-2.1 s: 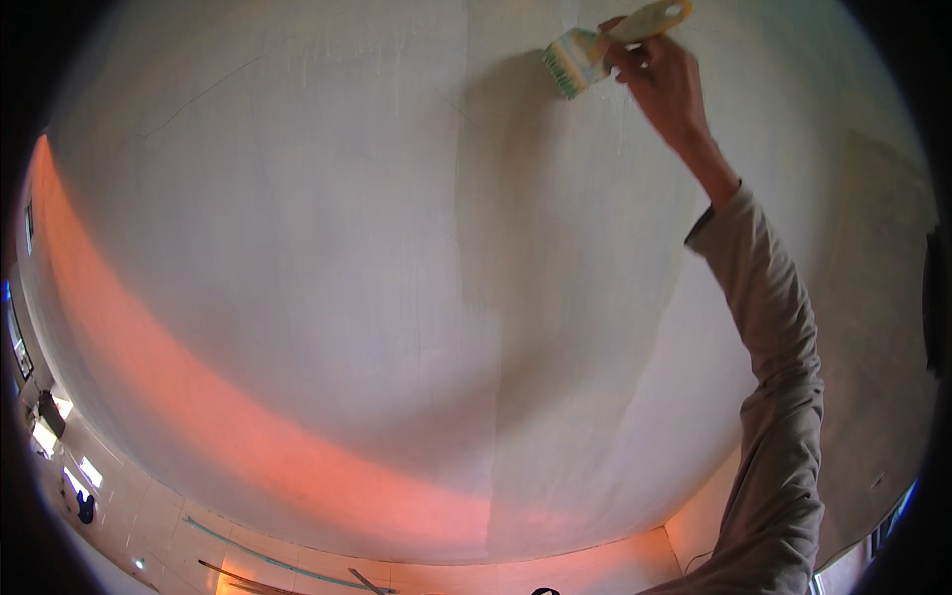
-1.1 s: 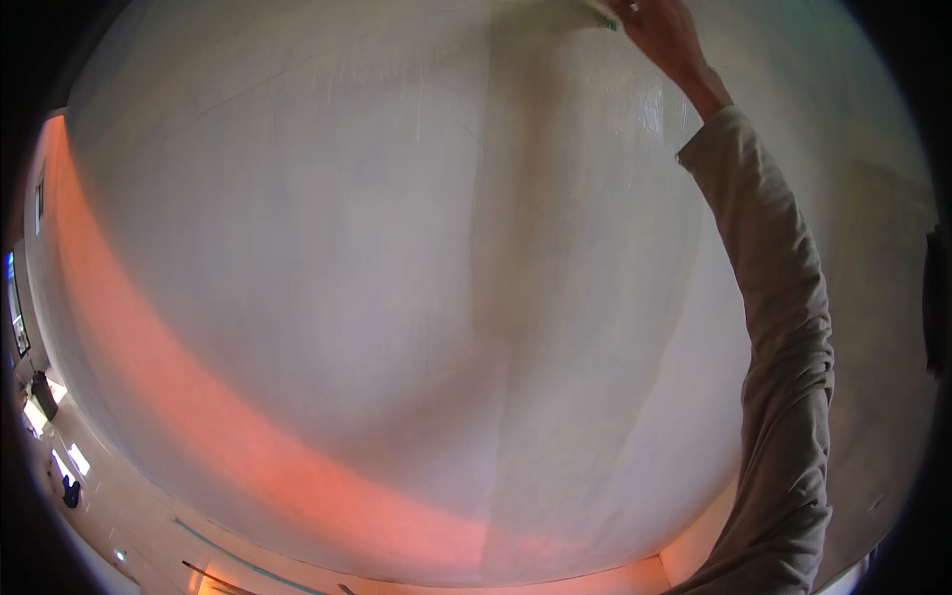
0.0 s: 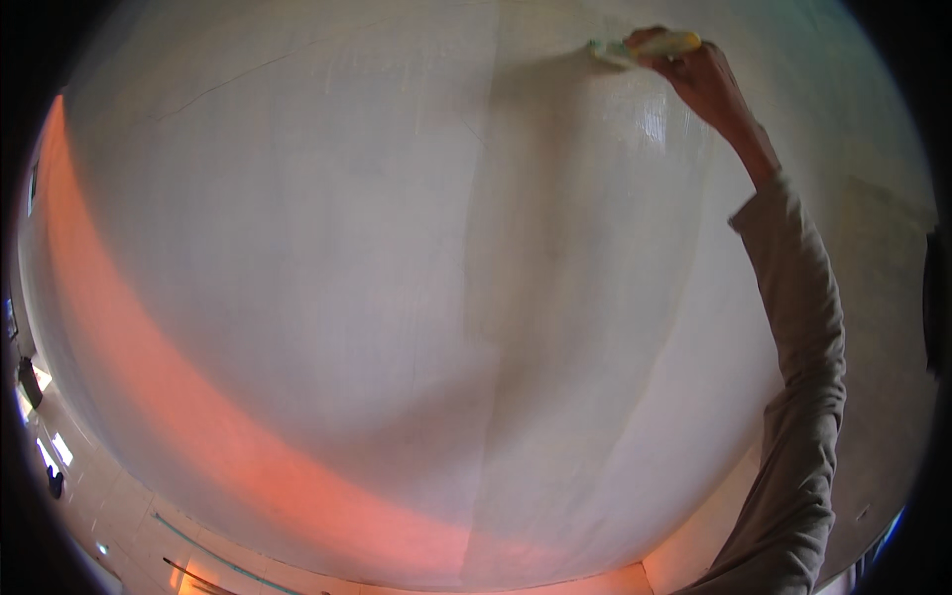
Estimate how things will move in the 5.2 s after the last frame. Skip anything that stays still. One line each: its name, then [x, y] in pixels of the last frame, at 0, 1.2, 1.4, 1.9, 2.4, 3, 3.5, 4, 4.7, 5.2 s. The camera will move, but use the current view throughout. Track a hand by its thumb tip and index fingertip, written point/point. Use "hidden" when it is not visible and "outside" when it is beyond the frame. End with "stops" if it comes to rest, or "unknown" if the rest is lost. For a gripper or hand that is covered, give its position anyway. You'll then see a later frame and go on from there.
paintbrush with yellow-green handle: [640, 49] [695, 39] outside [722, 8] outside [635, 352] [642, 289] [604, 416] [598, 438] [666, 295]
right hand: [648, 55]/[639, 42] [698, 42]/[685, 30] outside [731, 12]/[724, 6] outside [639, 356]/[621, 335] [634, 300]/[626, 272] [607, 424]/[592, 404] [606, 444]/[586, 428] [659, 320]/[648, 292]

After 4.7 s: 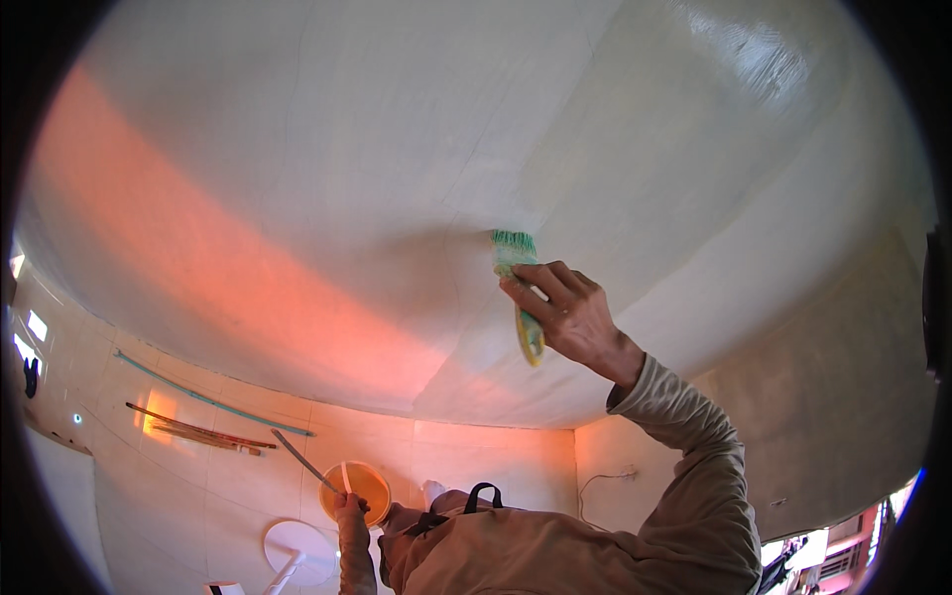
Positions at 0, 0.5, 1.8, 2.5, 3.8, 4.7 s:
paintbrush with yellow-green handle: [522, 290] [634, 181] [653, 157] [618, 210] [453, 475] [467, 503]
white bucket of yellow liquid: [355, 495] [356, 494] [356, 494] [356, 495] [359, 514] [382, 529]
left hand: [350, 493]/[353, 494] [351, 490]/[353, 492] [353, 491]/[355, 493] [353, 491]/[356, 493] [351, 506]/[358, 507] [364, 501]/[369, 508]
right hand: [528, 299]/[512, 276] [618, 202]/[615, 170] [638, 156]/[632, 129] [618, 224]/[610, 200] [462, 468]/[457, 460] [484, 499]/[475, 496]

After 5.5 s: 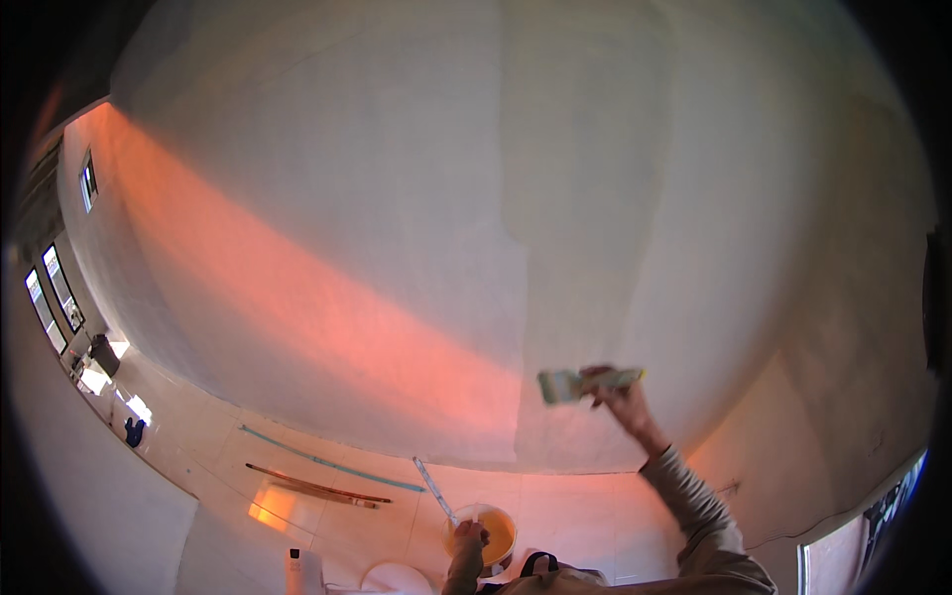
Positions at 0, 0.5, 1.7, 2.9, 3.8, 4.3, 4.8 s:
paintbrush with yellow-green handle: [588, 384] [577, 8] [625, 90] [583, 284] [569, 386] [562, 526] [524, 529]
right hand: [590, 388]/[587, 375] [576, 14]/[564, 3] [635, 96]/[620, 80] [589, 280]/[584, 270] [571, 389]/[564, 379] [583, 518]/[567, 521] [521, 532]/[523, 528]

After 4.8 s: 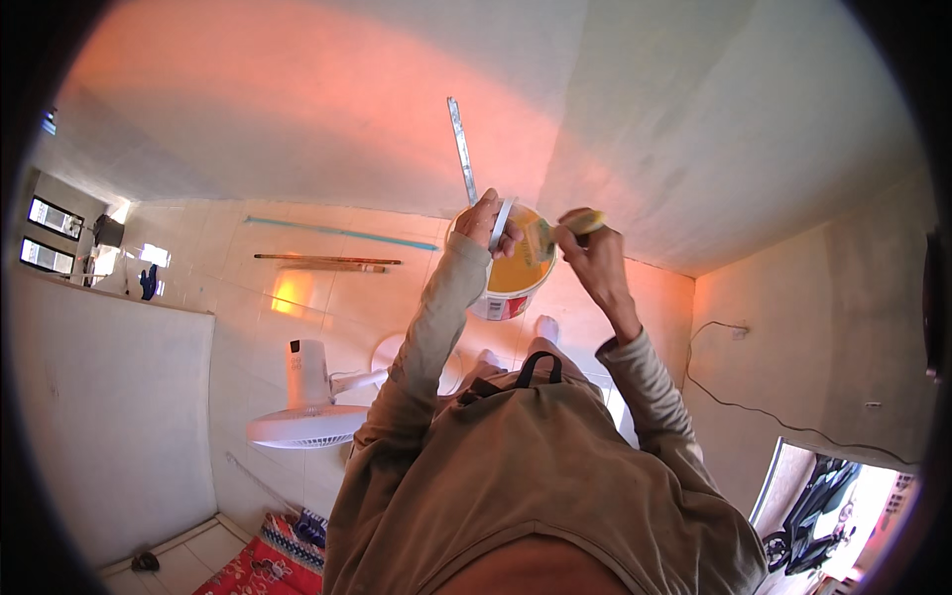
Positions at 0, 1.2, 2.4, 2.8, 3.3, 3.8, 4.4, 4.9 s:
paintbrush with yellow-green handle: [562, 231] [520, 217] [537, 245] [544, 263] [551, 243] [566, 213] [572, 97] [566, 74]
white bucket of yellow liquid: [504, 262] [488, 257] [498, 263] [497, 263] [519, 244] [517, 226] [468, 247] [452, 275]
flat metal strip: [463, 153] [439, 158] [460, 175] [461, 180] [456, 177] [450, 165] [421, 202] [401, 243]
left hand: [486, 189]/[509, 219] [474, 192]/[498, 218] [486, 214]/[505, 230] [486, 219]/[504, 236] [480, 208]/[500, 218] [480, 194]/[497, 201] [462, 233]/[471, 238] [441, 260]/[447, 266]
right hand: [559, 232]/[561, 233] [514, 220]/[518, 212] [535, 245]/[536, 246] [586, 253]/[561, 259] [577, 234]/[564, 238] [586, 214]/[576, 211] [572, 106]/[559, 90] [573, 84]/[557, 71]

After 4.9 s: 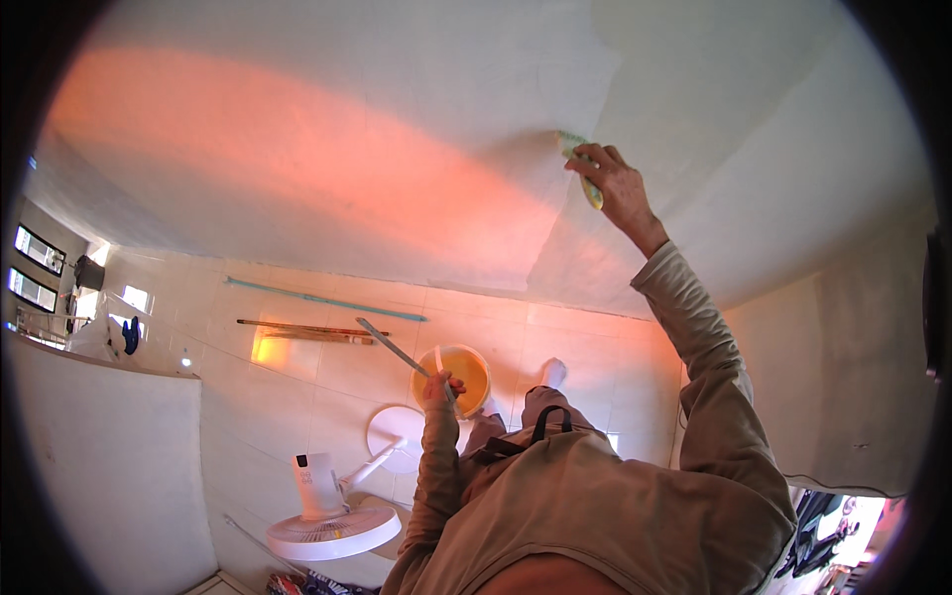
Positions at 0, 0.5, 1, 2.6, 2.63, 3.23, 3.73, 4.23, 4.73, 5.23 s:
paintbrush with yellow-green handle: [582, 168] [570, 189] [597, 137] [550, 238] [551, 237] [554, 226] [541, 256] [536, 262] [543, 248] [554, 224]
left hand: [441, 368]/[446, 372] [439, 366]/[444, 370] [443, 366]/[449, 369] [442, 373]/[450, 377] [442, 374]/[450, 377] [441, 378]/[449, 382] [445, 384]/[451, 391] [447, 393]/[453, 399] [448, 389]/[454, 396] [449, 385]/[458, 389]
right hand: [589, 180]/[572, 166] [569, 209]/[563, 196] [597, 153]/[581, 136] [552, 251]/[545, 244] [552, 251]/[545, 244] [554, 244]/[547, 233] [543, 269]/[536, 262] [539, 276]/[531, 267] [543, 262]/[535, 252] [557, 237]/[548, 228]

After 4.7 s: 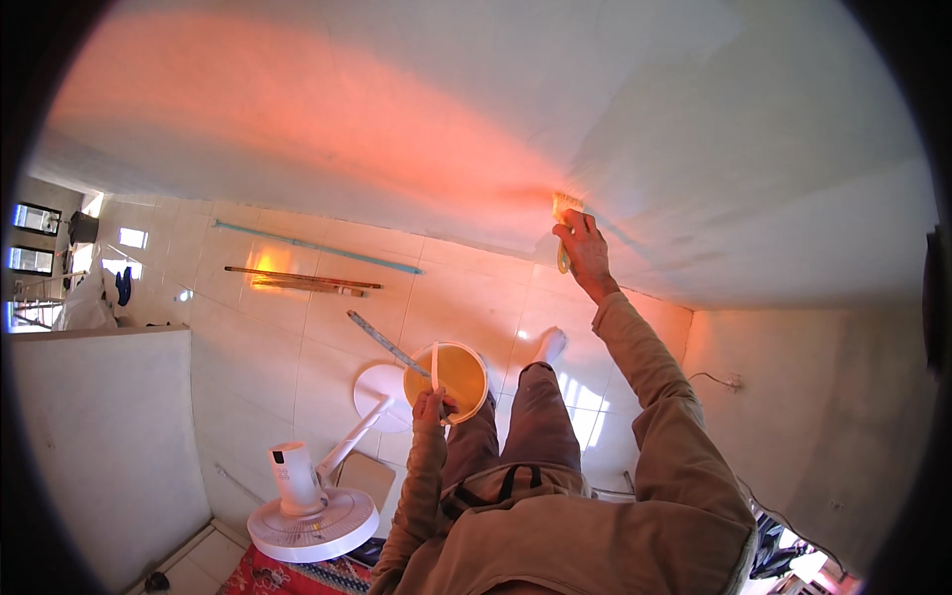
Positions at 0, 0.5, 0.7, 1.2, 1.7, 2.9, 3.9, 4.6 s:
paintbrush with yellow-green handle: [567, 229] [588, 212] [603, 201] [661, 154] [751, 75] [663, 148] [749, 87] [608, 200]
left hand: [437, 390]/[443, 396] [438, 387]/[447, 391] [438, 384]/[446, 389] [442, 378]/[447, 382] [442, 382]/[449, 384] [441, 373]/[446, 377] [442, 380]/[452, 387] [445, 371]/[451, 378]
right hand: [565, 246]/[556, 233] [589, 228]/[580, 216] [609, 218]/[594, 203] [664, 171]/[647, 154] [742, 97]/[725, 59] [674, 159]/[653, 133] [740, 91]/[733, 54] [618, 215]/[599, 197]

